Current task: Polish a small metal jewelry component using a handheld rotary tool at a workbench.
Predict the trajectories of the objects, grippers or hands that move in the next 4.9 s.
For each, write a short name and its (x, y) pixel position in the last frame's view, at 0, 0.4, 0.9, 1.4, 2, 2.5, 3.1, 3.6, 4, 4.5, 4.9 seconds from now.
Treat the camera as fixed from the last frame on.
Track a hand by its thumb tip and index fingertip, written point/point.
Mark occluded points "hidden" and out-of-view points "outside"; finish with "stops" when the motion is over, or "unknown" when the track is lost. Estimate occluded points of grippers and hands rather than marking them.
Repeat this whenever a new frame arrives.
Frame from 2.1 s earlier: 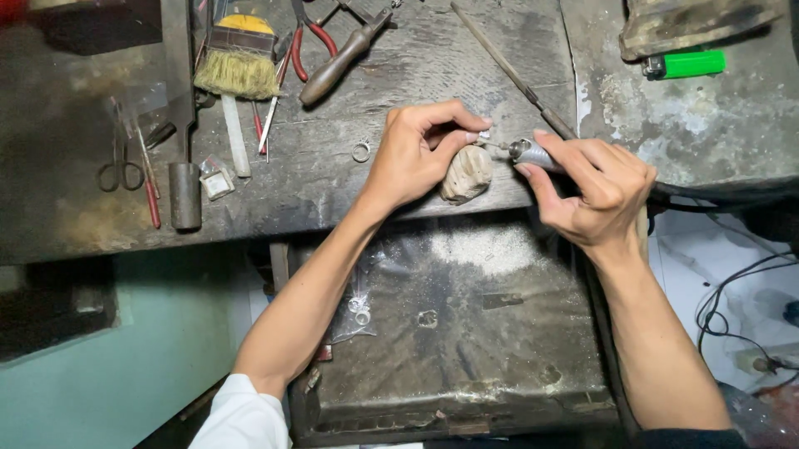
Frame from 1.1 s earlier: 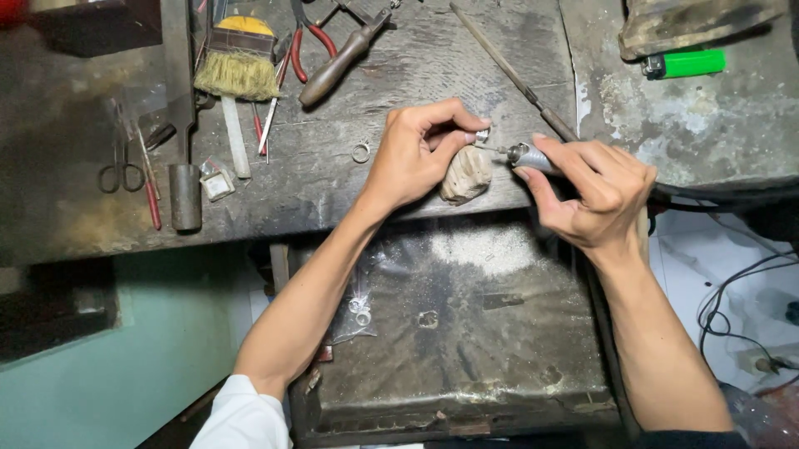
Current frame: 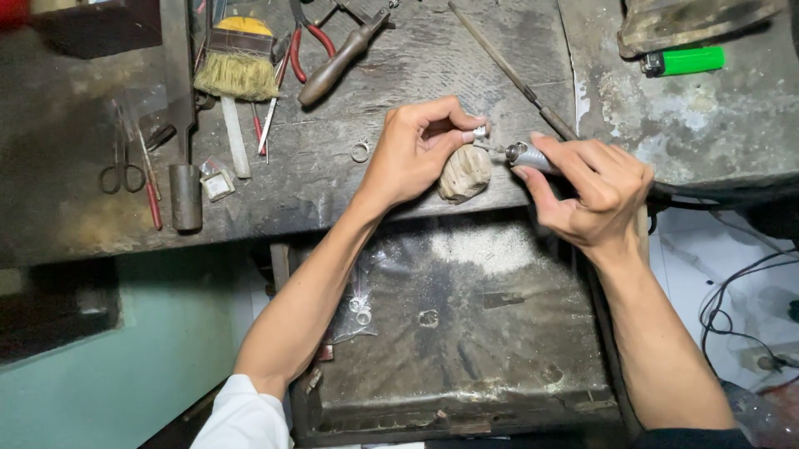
silver ring: (479, 132) (479, 132) (480, 132) (480, 134) (476, 125) stops
rotary tool handpiece: (537, 158) (539, 155) (536, 157) (536, 159) (555, 148) (554, 148) (547, 144) (539, 145) stops
left hand: (469, 137)/(472, 137) (472, 134)/(470, 139) (470, 133)/(465, 138) (468, 133)/(463, 137) (472, 133)/(476, 111) (473, 132)/(471, 112) (477, 130)/(475, 94) (478, 133)/(477, 105) (481, 134)/(481, 107) stops
right hand: (519, 159)/(533, 142) (523, 153)/(539, 135) (520, 158)/(533, 138) (518, 159)/(533, 139) (536, 150)/(557, 124) (536, 150)/(553, 122) (530, 148)/(542, 117) (521, 149)/(534, 120) stops

